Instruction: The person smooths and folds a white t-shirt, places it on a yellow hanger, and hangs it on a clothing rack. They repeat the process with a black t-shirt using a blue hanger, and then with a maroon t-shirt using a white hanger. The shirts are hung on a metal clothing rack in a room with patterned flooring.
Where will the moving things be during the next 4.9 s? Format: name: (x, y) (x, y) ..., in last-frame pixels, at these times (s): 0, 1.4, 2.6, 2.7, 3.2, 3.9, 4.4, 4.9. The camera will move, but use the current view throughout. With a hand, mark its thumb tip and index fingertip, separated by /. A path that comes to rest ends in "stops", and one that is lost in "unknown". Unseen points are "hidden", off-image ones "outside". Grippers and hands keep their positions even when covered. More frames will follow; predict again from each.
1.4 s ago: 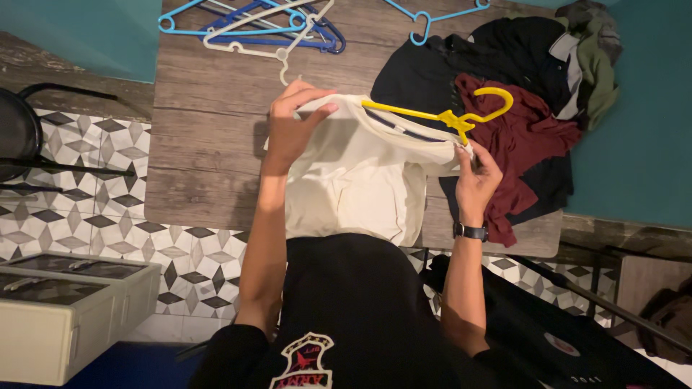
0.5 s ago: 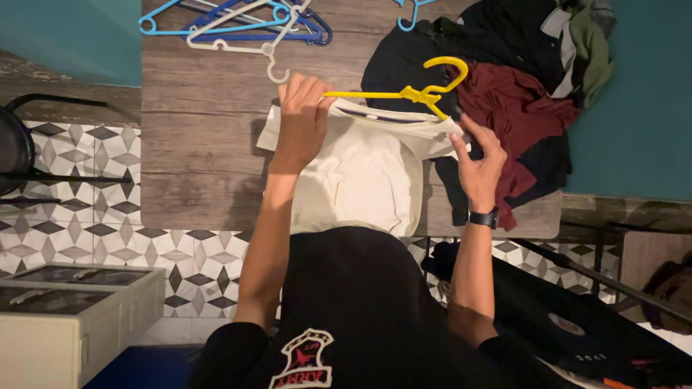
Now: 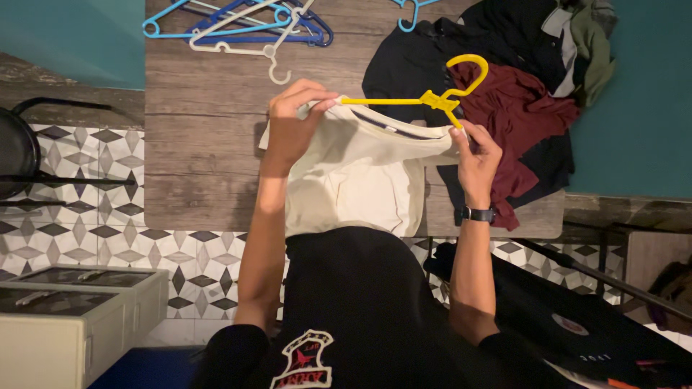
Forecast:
white t-shirt: (357, 168) (358, 166) (358, 176) (358, 179) (346, 158) (370, 175) (401, 207) (458, 266)
yellow hanger: (435, 103) (387, 88) (391, 109) (393, 114) (457, 103) (465, 167) (466, 212) (525, 304)
left hand: (332, 102)/(334, 92) (338, 94)/(336, 90) (346, 108)/(346, 104) (348, 110)/(348, 106) (307, 119)/(304, 117) (255, 167)/(246, 156) (377, 143)/(384, 101) (463, 216)/(473, 195)
right hand: (452, 130)/(455, 123) (479, 129)/(481, 117) (428, 142)/(428, 135) (423, 146)/(425, 140) (479, 148)/(480, 144) (477, 202)/(483, 199) (477, 252)/(484, 248) (521, 342)/(529, 339)

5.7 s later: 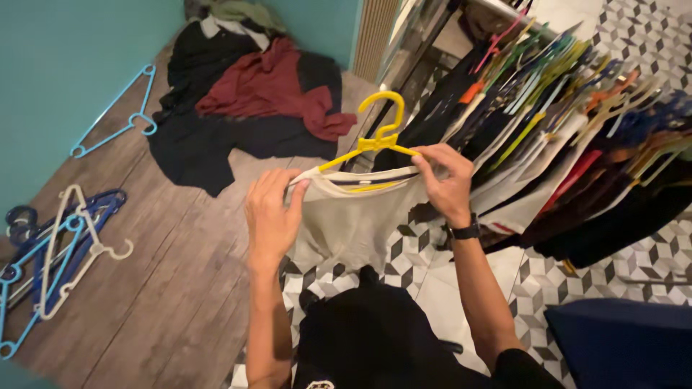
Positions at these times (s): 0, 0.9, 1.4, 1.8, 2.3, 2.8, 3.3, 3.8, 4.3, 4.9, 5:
white t-shirt: (346, 221) (438, 107) (441, 90) (418, 88) (414, 100) (411, 89) (414, 104) (410, 90) (415, 73) (417, 100) (424, 117)
yellow hanger: (376, 147) (487, 12) outside outside outside outside outside outside stops
left hand: (307, 182)/(299, 178) (403, 39)/(405, 26) (444, 9)/outside outside (462, 11)/outside (451, 19)/outside (455, 42)/(463, 36) (428, 62)/(423, 50) (413, 128)/(422, 106) (366, 183)/(370, 178) (361, 187)/(363, 182)
right hand: (417, 156)/(417, 150) (492, 117)/(472, 87) (474, 98)/(468, 66) (441, 74)/(450, 44) (433, 76)/(444, 49) (423, 70)/(433, 48) (428, 80)/(437, 62) (424, 78)/(440, 55) (429, 78)/(441, 61) (395, 152)/(406, 129) (392, 169)/(403, 143)

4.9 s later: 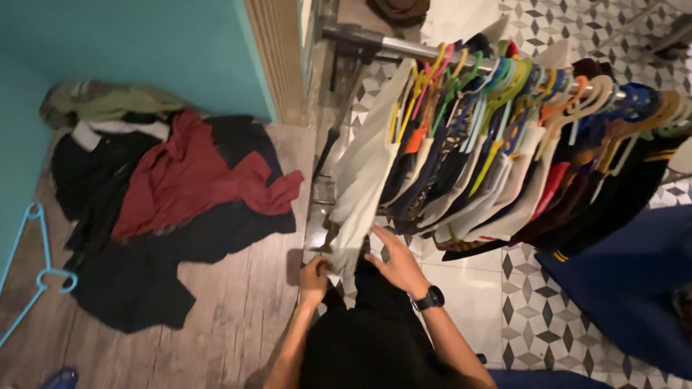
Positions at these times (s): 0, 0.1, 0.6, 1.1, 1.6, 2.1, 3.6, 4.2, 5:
white t-shirt: (365, 173) (374, 191) stops
black AC Milan t-shirt: (151, 265) (151, 265) (151, 265) (151, 265) (151, 265) (151, 265) (151, 265) (151, 265) (146, 292)
maroon t-shirt: (195, 178) (195, 178) (195, 178) (195, 178) (195, 178) (195, 178) (195, 178) (195, 178) (199, 223)
left hand: (324, 267)/(328, 259) (320, 272)/(320, 265) (354, 275)/(349, 262) (453, 301)/(443, 277) (392, 343)/(370, 319) outside (187, 289)/(163, 294) (160, 257)/(95, 274) (205, 298)/(190, 290)
right hand: (366, 257)/(372, 225) (366, 274)/(371, 239) (407, 287)/(402, 254) (480, 295)/(477, 264) (435, 313)/(431, 281) (341, 376)/(332, 335) (237, 258)/(226, 231) (239, 259)/(226, 235) (187, 262)/(156, 243)

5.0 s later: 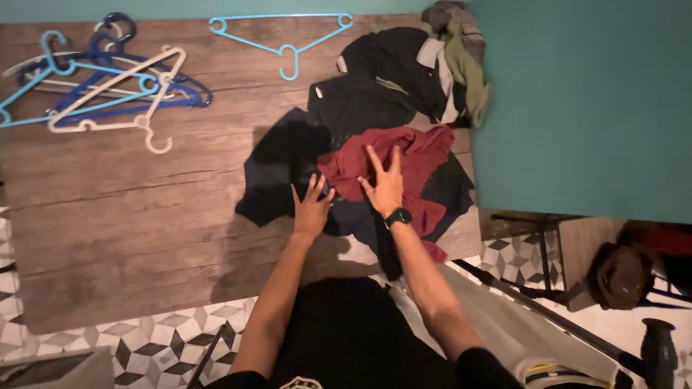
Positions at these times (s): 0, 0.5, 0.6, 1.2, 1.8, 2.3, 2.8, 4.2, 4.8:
black AC Milan t-shirt: (330, 162) (336, 174) (335, 175) (292, 169) (291, 176) (291, 182) (289, 180) (273, 201) (269, 188)
maroon t-shirt: (395, 173) (412, 177) (435, 158) (415, 158) (432, 172) stops
left hand: (330, 204)/(333, 190) (321, 217)/(325, 204) (313, 218)/(318, 207) (269, 195)/(252, 173) (295, 253)/(287, 199) (283, 261)/(281, 203) (261, 277)/(277, 222) (218, 187)/(203, 160) (228, 221)/(212, 194)
right hand: (361, 180)/(371, 151) (437, 129)/(431, 120) (481, 108)/(481, 96) (379, 181)/(390, 155) (471, 148)/(477, 128) (505, 227)/(515, 208) (477, 268)/(489, 245) (299, 158)/(307, 133) (261, 213)/(272, 188)

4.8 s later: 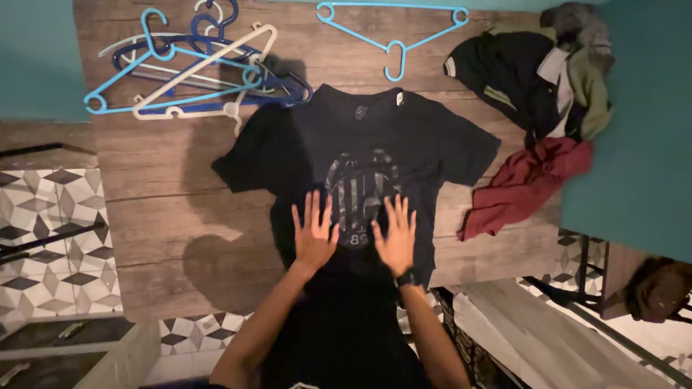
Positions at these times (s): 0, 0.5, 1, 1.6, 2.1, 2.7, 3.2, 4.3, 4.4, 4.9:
black AC Milan t-shirt: (359, 184) (364, 205) (358, 215) (359, 214) (355, 210) (352, 219) stops
light blue hanger: (394, 27) (394, 27) (394, 27) (394, 27) (394, 27) (394, 27) (394, 27) (394, 96) (399, 110) (423, 212)
left hand: (339, 226)/(328, 196) (325, 276)/(318, 248) (303, 338)/(303, 300) (313, 350)/(315, 305) (297, 328)/(295, 300) (322, 230)/(309, 204) (328, 220)/(315, 194) (325, 215)/(309, 190) (326, 215)/(309, 190) (328, 222)/(313, 197)
right hand: (374, 222)/(390, 197) (393, 268)/(416, 243) (370, 335)/(405, 293) (378, 327)/(404, 291) (383, 333)/(402, 293) (389, 297)/(407, 267) (399, 199)/(404, 176) (424, 102)/(424, 99) (434, 124)/(433, 122) (442, 231)/(442, 219)

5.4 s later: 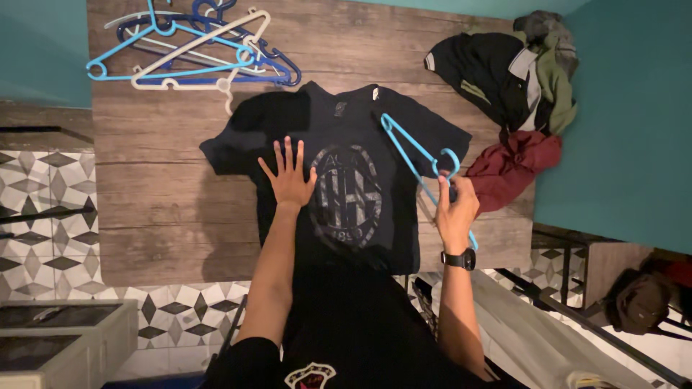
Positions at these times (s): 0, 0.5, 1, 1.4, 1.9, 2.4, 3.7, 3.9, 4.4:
black AC Milan t-shirt: (341, 182) (339, 183) (333, 184) (336, 184) (337, 183) (337, 191) (341, 199) (340, 196) (345, 203)
light blue hanger: (428, 169) (424, 178) (424, 159) (418, 158) (433, 112) (388, 84) (372, 154) (378, 162) (389, 171)
left hand: (314, 169)/(300, 139) (361, 145)/(351, 116) (363, 128)/(360, 123) (363, 122)/(360, 117) (367, 126)/(365, 124) (383, 162)/(379, 136) (339, 168)/(332, 161) (323, 159)/(321, 144) (341, 165)/(340, 146)
right hand: (443, 178)/(444, 175) (442, 186)/(444, 183) (446, 170)/(447, 169) (438, 166)/(438, 162) (460, 145)/(459, 134) (419, 121)/(417, 108) (400, 165)/(398, 158) (408, 177)/(409, 169) (421, 189)/(427, 183)

